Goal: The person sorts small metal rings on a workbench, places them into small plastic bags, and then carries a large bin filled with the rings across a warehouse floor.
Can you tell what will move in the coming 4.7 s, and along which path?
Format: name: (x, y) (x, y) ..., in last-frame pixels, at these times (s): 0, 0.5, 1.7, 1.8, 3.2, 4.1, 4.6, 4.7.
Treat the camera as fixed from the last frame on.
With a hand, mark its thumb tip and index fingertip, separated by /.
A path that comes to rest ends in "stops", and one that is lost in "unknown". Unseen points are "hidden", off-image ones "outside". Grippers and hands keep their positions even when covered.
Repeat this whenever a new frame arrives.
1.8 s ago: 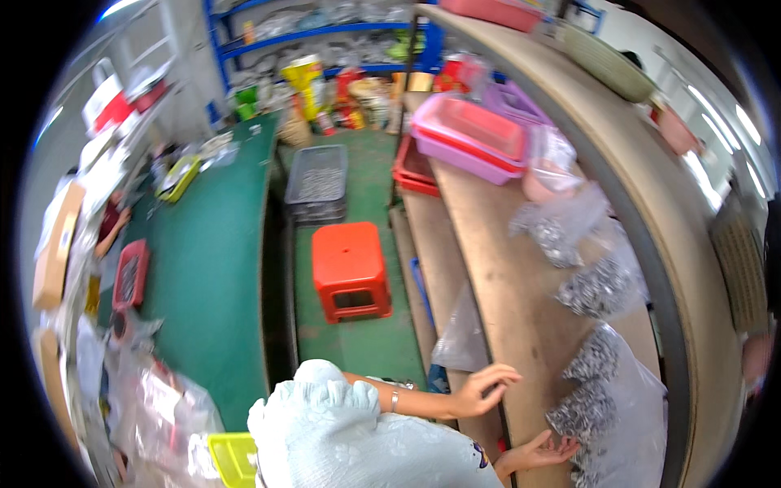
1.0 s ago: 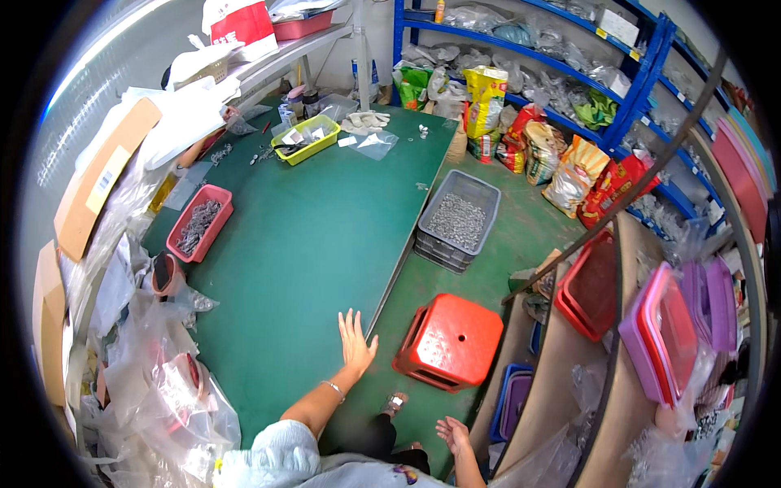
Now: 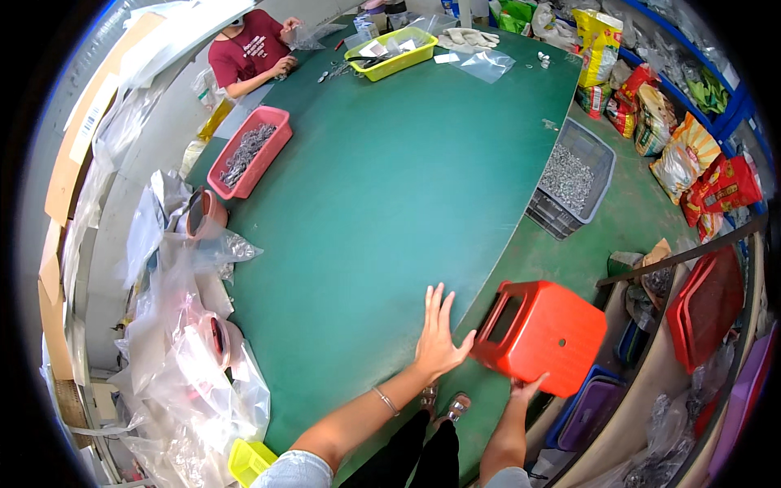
red plastic stool: (544, 337) (521, 378) hidden hidden (509, 332) (517, 392) (521, 398) (523, 394)
small clear plastic bag: (487, 65) (487, 65) (477, 32) (478, 15) hidden hidden hidden hidden
right hand: (549, 375)/(533, 368) (550, 401)/(561, 410) (488, 39)/(499, 33) (480, 25)/(491, 17) outside (476, 375)/(492, 370) (482, 390)/(485, 379) (507, 384)/(517, 376)

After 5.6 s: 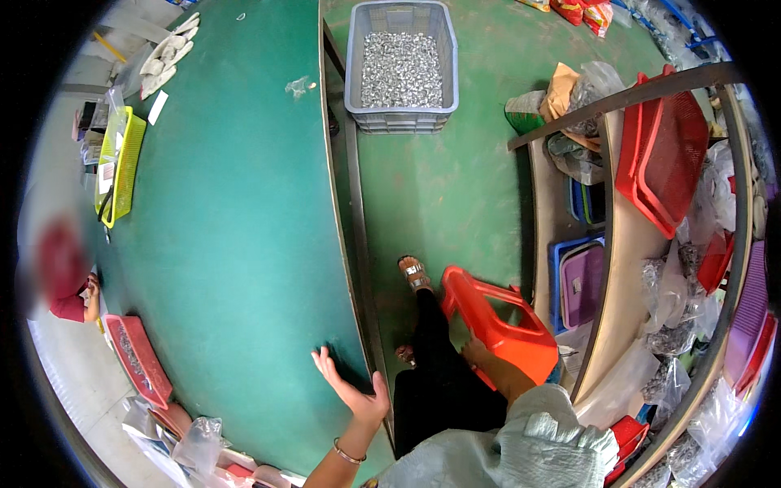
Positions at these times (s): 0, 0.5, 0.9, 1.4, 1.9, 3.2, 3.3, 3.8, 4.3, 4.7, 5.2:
red plastic stool: (505, 334) (501, 359) (495, 369) (495, 371) (486, 356) (469, 235) (469, 235) (469, 235) (469, 235) (469, 235) hidden
large grey-blue bin of metal rings: (400, 68) (400, 68) (400, 68) (400, 68) (400, 68) (397, 72) (402, 83) (418, 133) (417, 134) (425, 135) (419, 130)
left hand: (373, 372)/(326, 357) (374, 371)/(322, 357) (373, 375)/(318, 362) (365, 366)/(320, 353) (368, 384)/(326, 373) unknown
right hand: (471, 368)/(468, 355) (481, 366)/(484, 352) (481, 398)/(484, 388) (476, 380)/(482, 374) (500, 343)/(506, 347) (410, 131)/(413, 133) (422, 150)/(423, 151) (443, 222)/(446, 213) (454, 201)/(447, 203) stops

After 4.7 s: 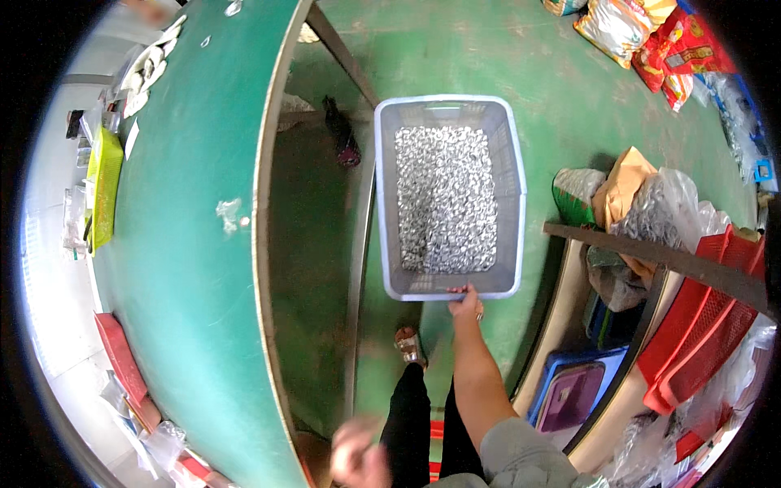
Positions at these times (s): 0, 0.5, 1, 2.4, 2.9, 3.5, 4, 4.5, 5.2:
red plastic stool: (437, 445) hidden hidden hidden (517, 482) outside outside hidden hidden
left hand: (385, 449)/(367, 421) (416, 286)/(418, 283) (416, 282)/(420, 281) (408, 333)/(410, 330) (409, 292)/(413, 281) (257, 390)/(238, 368) (258, 374)/(238, 352) (266, 376)/(234, 351) (268, 365)/(240, 342)
right hand: (468, 279)/(464, 285) (462, 278)/(459, 284) (463, 276)/(459, 282) (476, 387)/(471, 401) (450, 403)/(443, 415) (445, 410)/(440, 422) (461, 415)/(455, 427) (528, 399)/(520, 405) (505, 370)/(510, 371)

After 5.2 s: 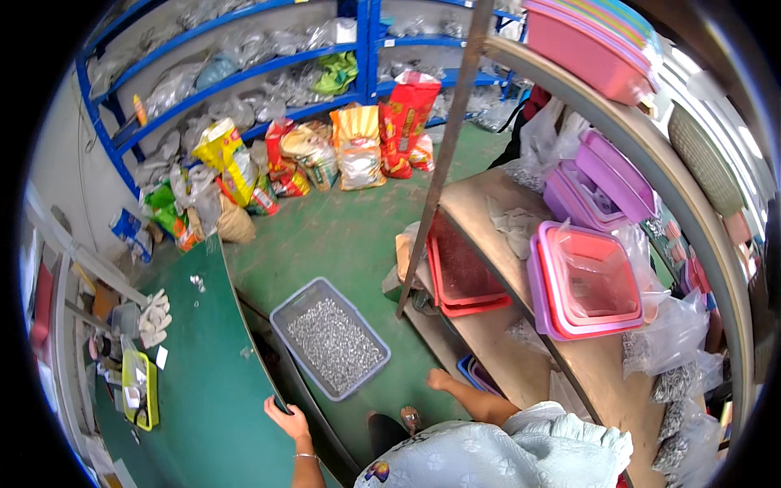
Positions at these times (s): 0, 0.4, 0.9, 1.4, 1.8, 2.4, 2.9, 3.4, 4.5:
left hand: (288, 409)/(272, 398) (298, 403)/(284, 392) (296, 408)/(283, 396) (296, 408)/(284, 397) (297, 405)/(285, 394) (293, 414)/(280, 412) (364, 388)/(370, 393) (367, 391)/(368, 390) (361, 386)/(362, 386)
right hand: (423, 383)/(431, 384) (379, 389)/(381, 391) (391, 399)/(394, 399) (407, 423)/(404, 415) (417, 405)/(421, 405) (381, 370)/(382, 378) (385, 369)/(383, 374) (383, 370)/(382, 374) (380, 374)/(379, 376)

